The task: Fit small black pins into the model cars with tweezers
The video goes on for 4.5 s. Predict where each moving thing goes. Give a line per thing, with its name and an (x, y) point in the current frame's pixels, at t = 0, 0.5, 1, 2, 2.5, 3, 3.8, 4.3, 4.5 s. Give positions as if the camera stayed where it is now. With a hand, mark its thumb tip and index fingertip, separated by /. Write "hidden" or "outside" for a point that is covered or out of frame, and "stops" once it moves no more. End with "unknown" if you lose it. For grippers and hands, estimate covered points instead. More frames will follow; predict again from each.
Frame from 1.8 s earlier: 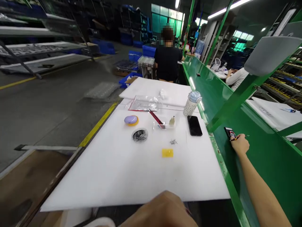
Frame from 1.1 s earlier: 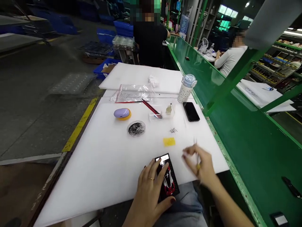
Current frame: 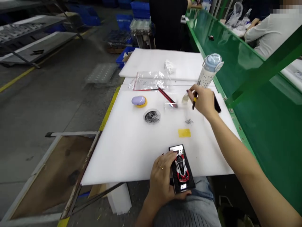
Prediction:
red and white model car on black base: (181, 168) (180, 167) (180, 166) (182, 162) stops
black tweezers with yellow band: (194, 102) (217, 164) (220, 162) (210, 118) (206, 112) stops
thin glue needle with black ball head: (187, 93) (193, 165) (194, 159) (187, 93) stops
left hand: (192, 194)/(176, 155) (189, 185)/(180, 163) (189, 185)/(180, 163) (192, 193)/(178, 151) (191, 194)/(179, 148) (190, 194)/(179, 149) (190, 194)/(179, 148) (189, 195)/(179, 149) (189, 196)/(179, 149)
right hand: (188, 91)/(190, 94) (201, 150)/(208, 161) (207, 144)/(214, 156) (199, 111)/(196, 110) (193, 115)/(198, 117) (193, 114)/(199, 116) (195, 116)/(201, 118) (194, 117)/(199, 119) (193, 118)/(199, 120)

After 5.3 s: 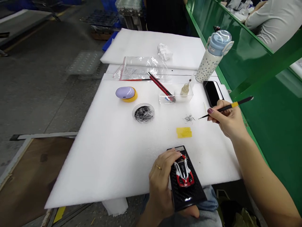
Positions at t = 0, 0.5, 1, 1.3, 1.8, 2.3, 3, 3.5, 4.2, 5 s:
red and white model car on black base: (184, 175) (179, 190) (178, 188) (176, 183) (173, 178) (179, 176) (174, 176) (175, 174) (174, 172) (192, 177)
black tweezers with yellow band: (227, 107) (219, 145) (215, 129) (213, 129) (224, 144) (215, 135) (212, 160) (209, 160) (209, 160) (249, 171)
small black pin: (198, 119) (185, 155) (190, 131) (189, 131) (193, 140) (189, 132) (190, 162) (185, 164) hidden hidden
left hand: (204, 220)/(180, 156) (204, 224)/(184, 154) (201, 226)/(176, 156) (200, 226)/(172, 155) (203, 226)/(172, 155) (199, 224)/(172, 156) outside/(173, 155) (200, 213)/(177, 157) (189, 190)/(178, 156) (223, 205)/(185, 156)
right hand: (203, 112)/(211, 116) (193, 149)/(204, 154) (195, 126)/(203, 131) (192, 128)/(199, 131) (205, 137)/(213, 143) (194, 128)/(201, 134) (203, 156)/(209, 165) (198, 157)/(204, 166) (197, 159)/(204, 166) (239, 158)/(227, 161)

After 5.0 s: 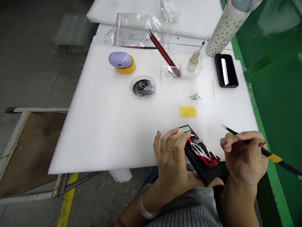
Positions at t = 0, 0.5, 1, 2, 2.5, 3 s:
red and white model car on black base: (201, 153) (226, 159) (248, 164) (280, 134) outside outside
black tweezers with yellow band: (264, 152) (250, 157) (245, 147) outside (244, 164) (219, 126)
left hand: (227, 182)/(190, 134) (225, 161)/(208, 138) (214, 151)/(212, 138) (180, 138)/(175, 129) (181, 144)/(177, 132) (212, 194)/(209, 193)
right hand: (254, 139)/(237, 141) (223, 150)/(234, 146) (226, 148)/(231, 141) (280, 138)/(296, 142) (232, 147)/(235, 153) (225, 125)/(218, 120)

